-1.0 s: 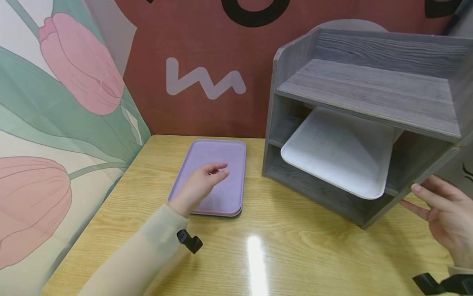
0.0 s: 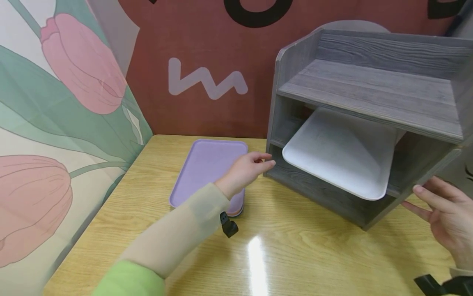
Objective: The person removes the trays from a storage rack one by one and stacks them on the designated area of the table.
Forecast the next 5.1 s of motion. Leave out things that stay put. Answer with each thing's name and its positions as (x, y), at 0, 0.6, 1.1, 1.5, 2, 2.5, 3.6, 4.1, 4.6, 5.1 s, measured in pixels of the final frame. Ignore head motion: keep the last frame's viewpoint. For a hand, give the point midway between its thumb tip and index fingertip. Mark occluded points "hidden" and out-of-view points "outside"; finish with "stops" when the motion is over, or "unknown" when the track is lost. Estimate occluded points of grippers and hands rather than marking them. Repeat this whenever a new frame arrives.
white rectangular plastic tray: (344, 146) (344, 146) (344, 146) (344, 146) (344, 147) (343, 147) (340, 153) (336, 156) (334, 163) (333, 171)
left hand: (276, 160) (289, 149) (293, 146) (295, 146) (293, 147) (289, 149) (286, 153) (283, 157) (277, 162) (272, 167)

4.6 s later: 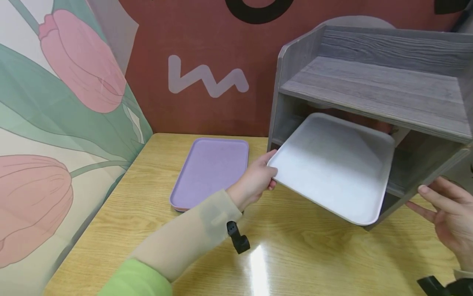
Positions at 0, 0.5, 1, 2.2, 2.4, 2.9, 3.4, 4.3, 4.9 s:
white rectangular plastic tray: (337, 162) (335, 171) (330, 177) (311, 188) (305, 189) (292, 190) (277, 190) (253, 189) (232, 185)
left hand: (278, 161) (273, 166) (266, 169) (243, 174) (239, 175) (226, 177) (212, 177) (190, 175) (175, 177)

